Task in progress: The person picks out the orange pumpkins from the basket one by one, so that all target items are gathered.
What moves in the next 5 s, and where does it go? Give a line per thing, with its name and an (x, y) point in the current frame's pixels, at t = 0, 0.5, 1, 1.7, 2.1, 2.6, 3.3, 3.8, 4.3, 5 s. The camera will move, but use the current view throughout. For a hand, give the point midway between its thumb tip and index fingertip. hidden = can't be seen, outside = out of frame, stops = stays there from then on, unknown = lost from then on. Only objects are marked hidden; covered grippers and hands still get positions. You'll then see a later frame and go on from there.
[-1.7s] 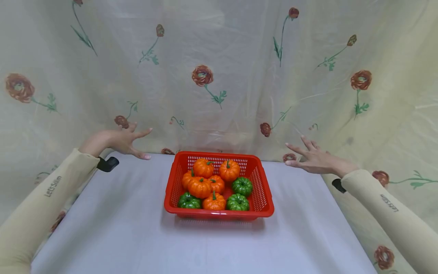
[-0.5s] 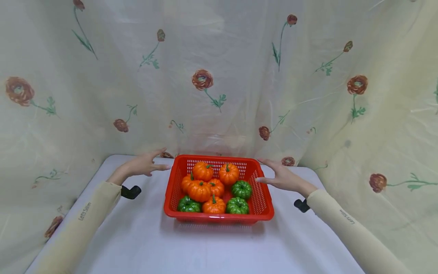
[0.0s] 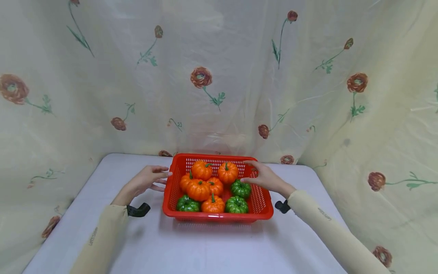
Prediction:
small orange pumpkin: (228, 173) (228, 173) (228, 173) (227, 172) (227, 172) (229, 171) (255, 167) (279, 167) (282, 173) (278, 181)
right hand: (245, 169) (239, 165) (234, 166) (233, 168) (232, 169) (234, 167) (260, 163) (283, 163) (286, 169) (283, 177)

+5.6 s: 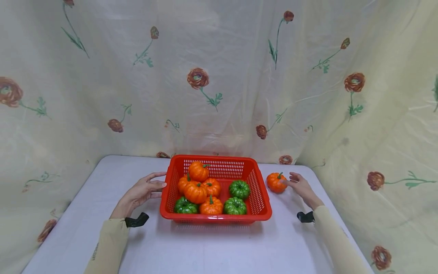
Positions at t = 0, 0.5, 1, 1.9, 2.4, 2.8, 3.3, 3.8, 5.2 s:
small orange pumpkin: (196, 192) (196, 192) (196, 192) (196, 192) (196, 192) (196, 192) (196, 192) (197, 192) (274, 177)
right hand: (286, 174) (287, 164) (270, 159) (218, 170) (208, 178) (204, 183) (203, 186) (204, 186) (277, 173)

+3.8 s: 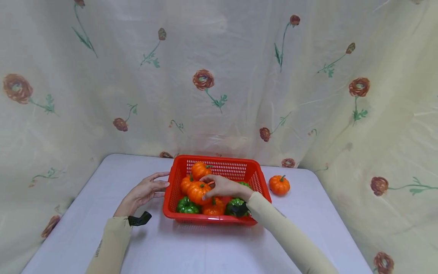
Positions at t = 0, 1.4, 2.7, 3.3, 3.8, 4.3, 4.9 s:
small orange pumpkin: (200, 193) (277, 179) (301, 191) stops
right hand: (207, 187) (280, 175) (305, 187) (303, 187) (306, 187) (308, 181) (287, 169)

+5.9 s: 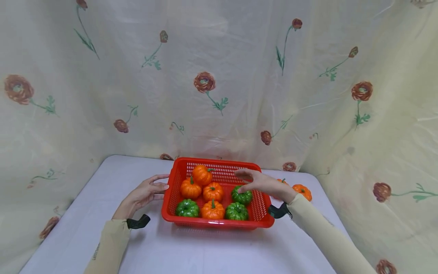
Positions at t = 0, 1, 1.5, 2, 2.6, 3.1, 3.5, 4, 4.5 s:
small orange pumpkin: (213, 193) (213, 193) (213, 193) (214, 192) (218, 190) (225, 188) (244, 185) (278, 183) (303, 193)
right hand: (240, 178) (221, 186) (218, 186) (219, 187) (223, 184) (231, 181) (249, 179) (283, 178) (306, 187)

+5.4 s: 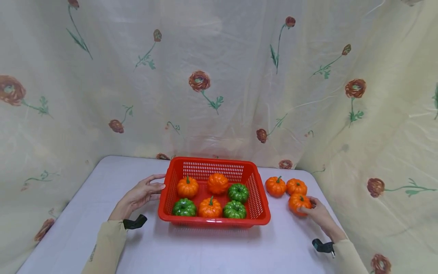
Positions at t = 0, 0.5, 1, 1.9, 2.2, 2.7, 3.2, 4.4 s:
small orange pumpkin: (210, 209) (210, 209) (210, 209) (210, 209) (210, 209) (210, 209) (210, 209) (216, 196)
right hand: (302, 198) (301, 198) (303, 197) (279, 178) (260, 174) (228, 183) (216, 196) (224, 189)

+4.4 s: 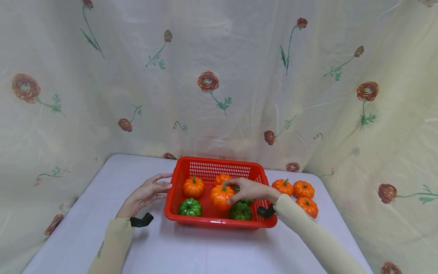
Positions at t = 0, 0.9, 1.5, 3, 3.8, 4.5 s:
small orange pumpkin: (222, 197) (278, 185) (314, 189) (322, 209) stops
right hand: (230, 190) (283, 181) (315, 185) (324, 202) (322, 189) (264, 165)

